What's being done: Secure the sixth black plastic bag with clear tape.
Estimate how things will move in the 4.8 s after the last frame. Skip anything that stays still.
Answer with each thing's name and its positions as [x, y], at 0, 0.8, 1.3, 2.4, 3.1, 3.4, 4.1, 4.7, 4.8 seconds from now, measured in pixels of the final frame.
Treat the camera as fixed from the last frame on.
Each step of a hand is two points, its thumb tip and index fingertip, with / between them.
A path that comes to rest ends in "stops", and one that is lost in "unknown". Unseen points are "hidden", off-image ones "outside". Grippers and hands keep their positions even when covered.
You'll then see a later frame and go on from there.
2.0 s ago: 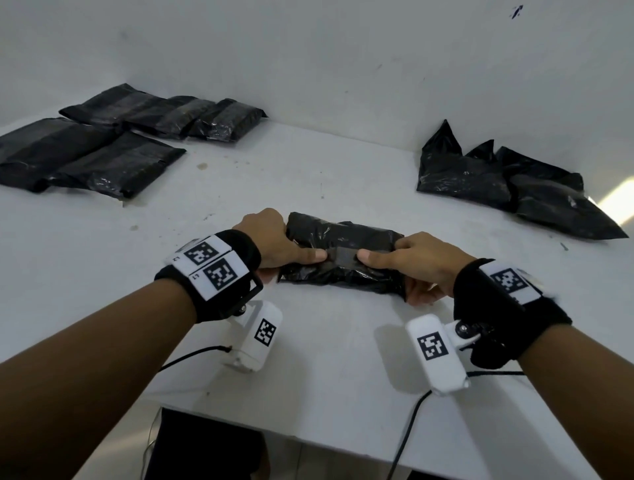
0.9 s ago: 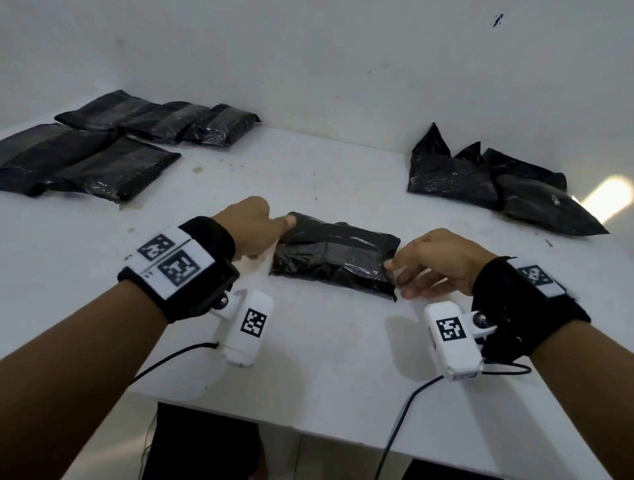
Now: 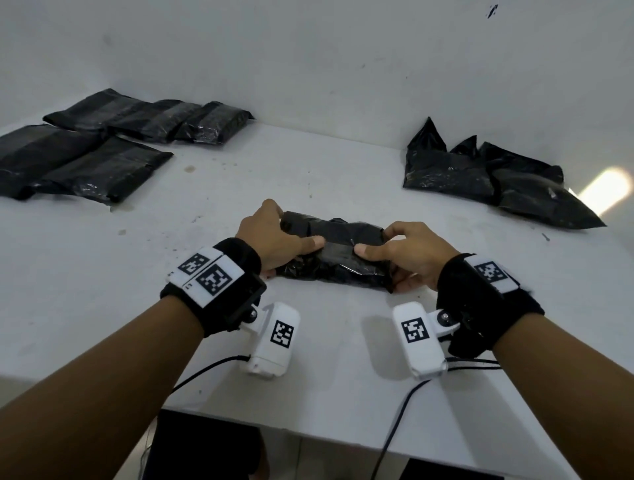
black plastic bag: [335, 251] [333, 249] [316, 240] [321, 205] [313, 215] [314, 214] [300, 209] [261, 196] [255, 185]
left hand: [323, 238]/[284, 220] [282, 251]/[285, 224] [392, 282]/[393, 257] [258, 195]/[266, 197] [257, 190]/[270, 201] [269, 201]/[272, 207] [246, 204]/[257, 201] [179, 189]/[190, 179] [170, 174]/[176, 159]
right hand: [354, 247]/[375, 244] [392, 279]/[387, 254] [426, 267]/[430, 253] [359, 219]/[358, 213] [350, 223]/[351, 209] [351, 219]/[348, 210] [336, 224]/[330, 202] [279, 202]/[274, 180] [270, 186]/[268, 174]

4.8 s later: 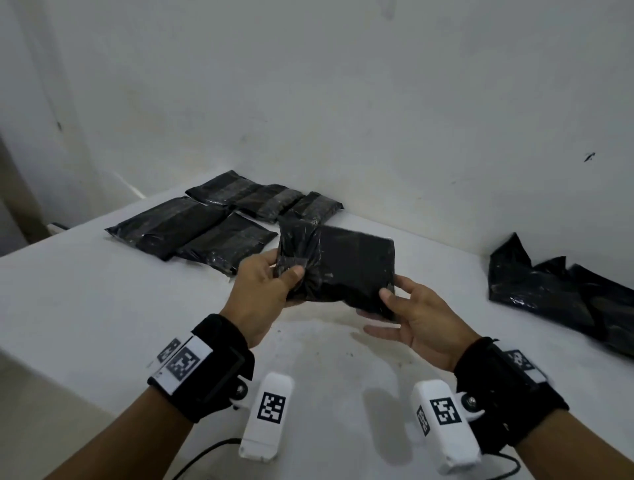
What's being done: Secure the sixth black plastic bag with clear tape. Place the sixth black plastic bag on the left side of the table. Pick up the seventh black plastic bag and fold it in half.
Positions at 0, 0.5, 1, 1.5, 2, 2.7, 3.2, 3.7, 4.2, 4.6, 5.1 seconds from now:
black plastic bag: [336, 266] [311, 271] [300, 269] [294, 260] [273, 250] stops
black plastic bag: [540, 287] [540, 287] [540, 287] [540, 287] [540, 287] [540, 287] [527, 285] [534, 269] [467, 290] [420, 319] [432, 359]
left hand: [300, 269]/[310, 259] [286, 267]/[311, 262] [304, 307]/[292, 280] [292, 277]/[287, 260] [431, 271]/[426, 265] [496, 268]/[495, 272] [502, 257]/[495, 263] [505, 237]/[526, 243] [443, 245]/[451, 246] [366, 267]/[372, 254] [388, 364]/[403, 321]
right hand: [379, 290]/[372, 275] [349, 264]/[339, 278] [312, 267]/[303, 277] [338, 291]/[339, 276] [458, 295]/[461, 293] [573, 297]/[576, 291] [546, 291]/[563, 290] [573, 270]/[592, 270] [509, 298]/[499, 282] [484, 325]/[470, 318] [498, 348]/[477, 333]

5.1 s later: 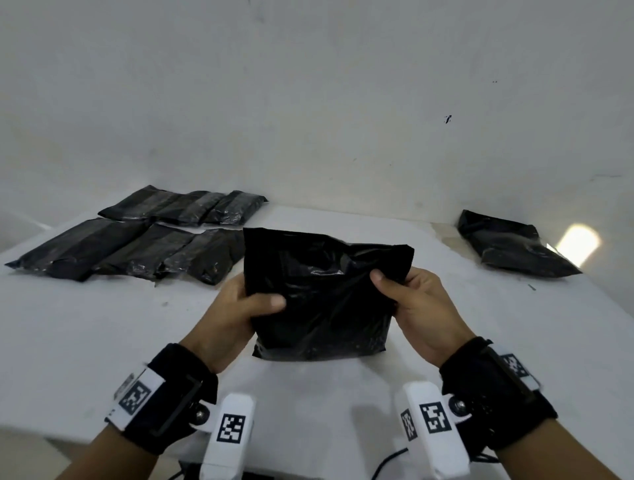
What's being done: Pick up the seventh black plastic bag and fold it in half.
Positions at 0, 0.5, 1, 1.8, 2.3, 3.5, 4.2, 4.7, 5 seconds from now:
black plastic bag: [325, 296] [322, 293] [328, 294] [331, 309] [330, 344] [334, 362] [337, 374] [336, 382] [341, 385]
left hand: [283, 306]/[299, 272] [301, 295]/[310, 277] [308, 310]/[307, 292] [288, 301]/[294, 303] [289, 323]/[296, 319] [259, 342]/[293, 343] [285, 373]/[282, 354] [278, 382]/[279, 344] [286, 382]/[312, 338]
right hand: [375, 275]/[362, 269] [358, 306]/[350, 288] [369, 290]/[355, 289] [382, 303]/[364, 300] [393, 320]/[387, 321] [391, 332]/[385, 339] [396, 372]/[384, 349] [393, 388]/[390, 341] [387, 385]/[385, 342]

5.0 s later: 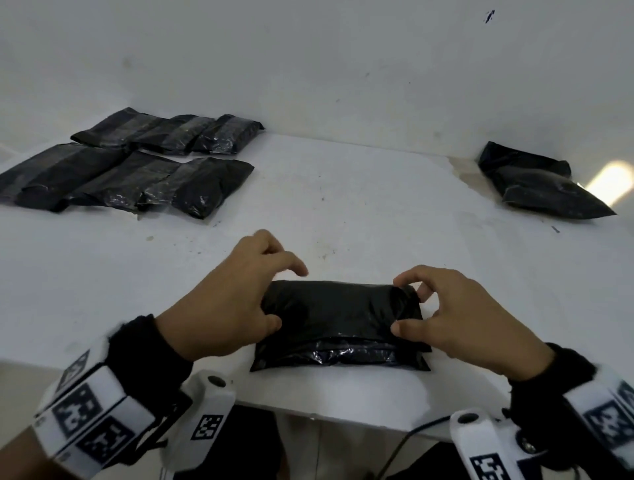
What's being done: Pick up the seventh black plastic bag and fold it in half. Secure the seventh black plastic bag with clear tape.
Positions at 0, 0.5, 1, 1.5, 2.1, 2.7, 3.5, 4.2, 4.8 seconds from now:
black plastic bag: [340, 325] [359, 314] [385, 250] [391, 247] [392, 246] [394, 245] [389, 247] [383, 246] [389, 250]
strip of clear tape: hidden hidden hidden hidden hidden hidden [494, 246] [520, 231] [487, 184]
left hand: [280, 320]/[310, 275] [334, 350]/[339, 313] [356, 274]/[364, 244] [389, 274]/[380, 244] [389, 274]/[378, 244] [388, 275]/[378, 245] [393, 274]/[370, 262] [399, 271]/[399, 265] [397, 323]/[417, 278]
right hand: [390, 326]/[390, 281] [368, 371]/[386, 329] [388, 286]/[408, 258] [471, 222]/[462, 213] [480, 218]/[471, 212] [473, 212]/[478, 211] [514, 214]/[506, 218] [551, 176]/[544, 185] [530, 72]/[515, 81]

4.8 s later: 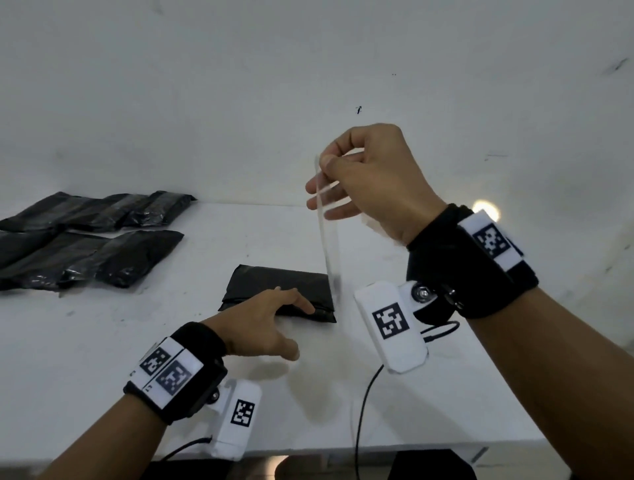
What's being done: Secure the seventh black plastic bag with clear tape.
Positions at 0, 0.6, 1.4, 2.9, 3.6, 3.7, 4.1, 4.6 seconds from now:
black plastic bag: [280, 290] [260, 280] [260, 280] [260, 280] [260, 280] [260, 280] [266, 278] [265, 275]
strip of clear tape: [329, 233] [288, 241] [295, 254] [280, 292] [283, 299] [283, 300] [287, 299] [291, 296]
left hand: [298, 352]/[315, 311] [319, 310]/[312, 300] [249, 310]/[255, 305] [218, 279]/[207, 264] [229, 291]/[218, 281] [231, 292]/[219, 282] [238, 292]/[218, 282] [267, 277]/[267, 265]
right hand: [333, 162]/[326, 167] [299, 192]/[290, 183] [333, 189]/[337, 190] [339, 296]/[356, 288] [337, 308]/[349, 294] [336, 307]/[348, 293] [331, 306]/[351, 291] [333, 290]/[343, 270]

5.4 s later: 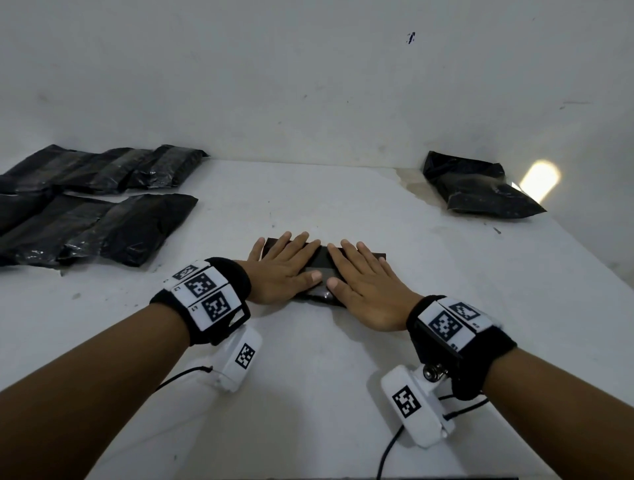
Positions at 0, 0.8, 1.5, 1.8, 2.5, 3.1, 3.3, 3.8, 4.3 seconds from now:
black plastic bag: [323, 271] [317, 272] [321, 276] [336, 281] [342, 274] [333, 264] [334, 267] [331, 271] [329, 272]
strip of clear tape: [323, 278] [317, 279] [322, 282] [355, 285] [360, 287] [354, 272] [355, 276] [352, 280] [350, 278]
left hand: [320, 274]/[317, 242] [315, 279]/[309, 243] [300, 291]/[311, 239] [351, 289]/[357, 224] [346, 308]/[347, 272] [343, 298]/[345, 256] [344, 303]/[347, 260] [342, 310]/[347, 264] [339, 308]/[340, 265]
right hand: [329, 278]/[330, 244] [319, 283]/[328, 245] [338, 292]/[332, 242] [392, 271]/[397, 214] [411, 258]/[424, 260] [387, 251]/[362, 256] [375, 261]/[357, 263] [360, 273]/[346, 273] [365, 257]/[350, 271]

